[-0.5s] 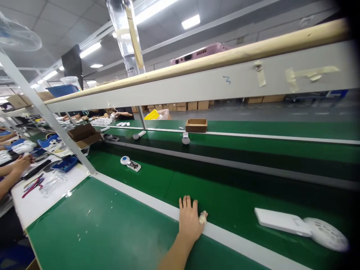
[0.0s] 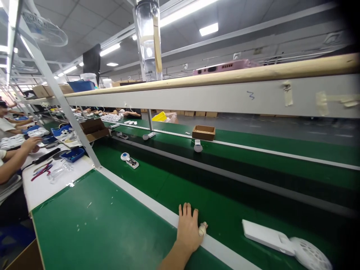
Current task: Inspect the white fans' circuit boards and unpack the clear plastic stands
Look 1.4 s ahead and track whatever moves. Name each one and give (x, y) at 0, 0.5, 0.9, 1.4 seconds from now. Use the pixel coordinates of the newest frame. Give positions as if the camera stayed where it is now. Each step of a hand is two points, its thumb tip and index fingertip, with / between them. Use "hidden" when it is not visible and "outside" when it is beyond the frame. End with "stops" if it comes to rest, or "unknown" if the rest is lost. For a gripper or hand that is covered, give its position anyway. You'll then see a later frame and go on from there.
white handheld fan: (286, 245) (286, 245) (286, 245) (260, 230)
left hand: (206, 223)/(198, 211) (202, 223)/(196, 212) (209, 223)/(202, 207) (257, 235)/(254, 217)

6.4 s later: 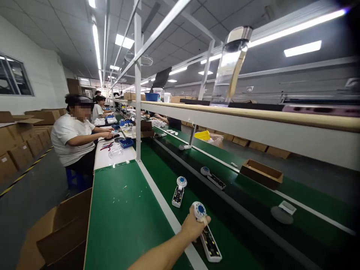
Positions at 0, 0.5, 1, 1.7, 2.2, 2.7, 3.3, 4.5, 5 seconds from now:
white handheld fan: (206, 231) (204, 223) outside hidden hidden outside outside outside outside
left hand: (207, 218)/(192, 207) (212, 218)/(203, 201) (239, 267)/outside outside unknown

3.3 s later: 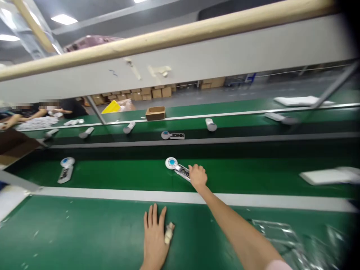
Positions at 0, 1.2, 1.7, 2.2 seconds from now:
white handheld fan: (180, 170) (147, 185) stops
clear plastic stand: (184, 173) (152, 188) stops
left hand: (169, 223)/(167, 208) (167, 215)/(167, 204) (166, 222)/(166, 208) (165, 223)/(164, 210)

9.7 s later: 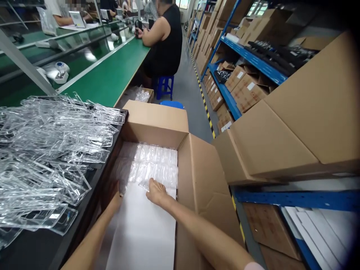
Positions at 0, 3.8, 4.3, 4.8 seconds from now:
white packing sheet: (143, 229) (151, 167) stops
bunch of bagged clear stands: (149, 165) (151, 150) (150, 150) (147, 146)
left hand: (119, 191)/(120, 181) (144, 144)/(141, 144) unknown
right hand: (150, 191)/(151, 182) (156, 149)/(165, 148) (154, 146)/(154, 148) (148, 141)/(146, 143)

